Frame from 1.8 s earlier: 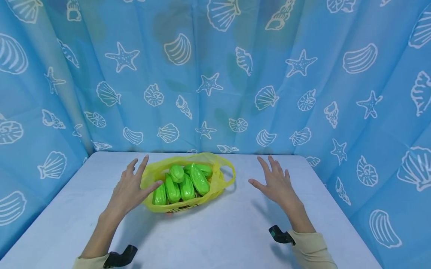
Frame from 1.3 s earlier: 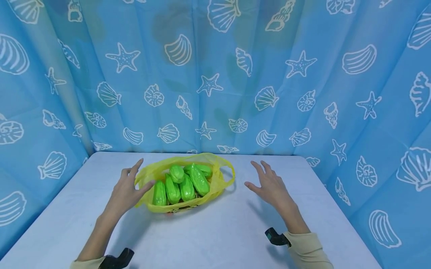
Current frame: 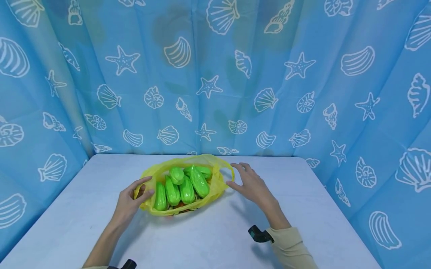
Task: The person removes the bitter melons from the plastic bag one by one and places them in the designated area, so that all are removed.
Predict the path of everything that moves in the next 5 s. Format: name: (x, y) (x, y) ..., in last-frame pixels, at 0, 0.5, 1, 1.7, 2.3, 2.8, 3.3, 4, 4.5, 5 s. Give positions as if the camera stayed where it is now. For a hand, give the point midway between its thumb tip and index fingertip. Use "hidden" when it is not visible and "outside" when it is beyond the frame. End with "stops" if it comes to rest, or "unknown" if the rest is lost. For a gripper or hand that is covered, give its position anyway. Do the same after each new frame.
green bitter melon: (199, 183) (199, 183) (199, 183) (199, 183) (199, 183) (199, 182) (200, 179) (202, 170) (207, 163) (215, 163)
right hand: (232, 172) (224, 174) (211, 173) (204, 178) (203, 181) (203, 181) (204, 178) (206, 169) (211, 164) (219, 164)

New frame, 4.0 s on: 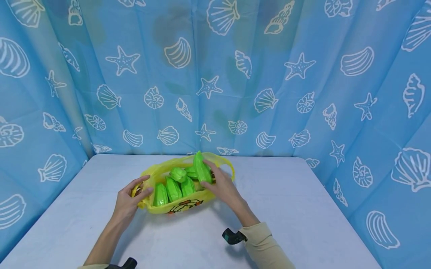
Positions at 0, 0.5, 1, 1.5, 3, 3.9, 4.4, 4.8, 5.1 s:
green bitter melon: (203, 170) (207, 163) (216, 164) (229, 164) (245, 168) (245, 175) (245, 175) (244, 172) (244, 170)
right hand: (207, 170) (211, 164) (220, 164) (233, 164) (249, 168) (249, 173) (248, 172) (247, 169) (247, 168)

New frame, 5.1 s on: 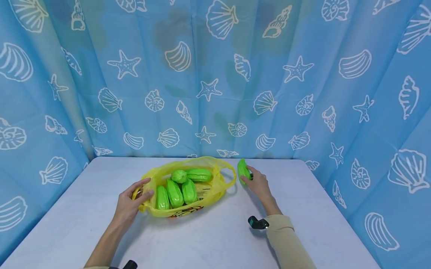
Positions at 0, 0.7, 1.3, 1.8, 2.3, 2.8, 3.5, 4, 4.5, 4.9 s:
right hand: (246, 170) (247, 169) (249, 164) (241, 162) (230, 165) (222, 169) (211, 177) (204, 183) (196, 184) (194, 182)

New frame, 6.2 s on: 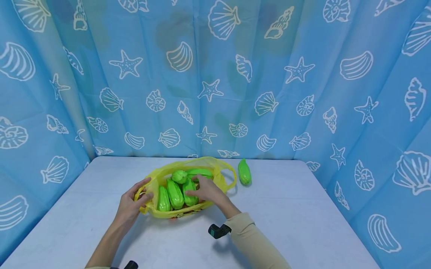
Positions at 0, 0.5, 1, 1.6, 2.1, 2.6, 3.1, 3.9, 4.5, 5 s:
green bitter melon: (190, 193) (190, 192) (191, 192) (195, 190) (199, 188) (203, 186) (207, 185) (219, 183) (227, 180) (236, 177)
right hand: (193, 183) (194, 183) (194, 183) (198, 182) (203, 179) (206, 178) (210, 178) (222, 177) (230, 174) (240, 172)

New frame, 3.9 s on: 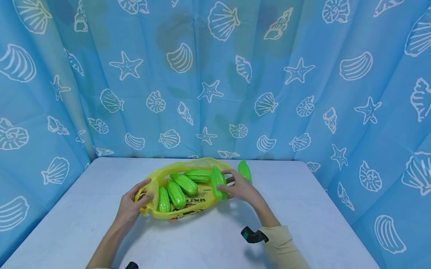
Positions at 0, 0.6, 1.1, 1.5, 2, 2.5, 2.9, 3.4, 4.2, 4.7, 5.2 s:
green bitter melon: (219, 184) (227, 180) (236, 178) (244, 177) (250, 176) (254, 175) stops
right hand: (222, 177) (230, 174) (240, 172) (248, 171) (253, 170) (257, 169) (260, 168) stops

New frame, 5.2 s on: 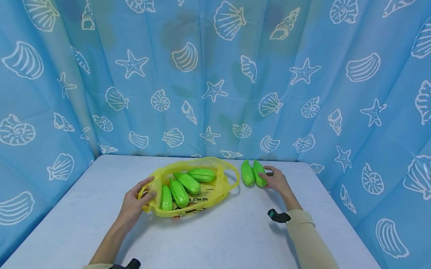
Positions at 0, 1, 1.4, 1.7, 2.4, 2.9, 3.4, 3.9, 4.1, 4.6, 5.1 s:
right hand: (264, 168) (266, 169) (267, 165) (266, 163) (252, 162) (240, 165) (232, 168) (224, 169) (221, 171) (217, 171) (214, 170)

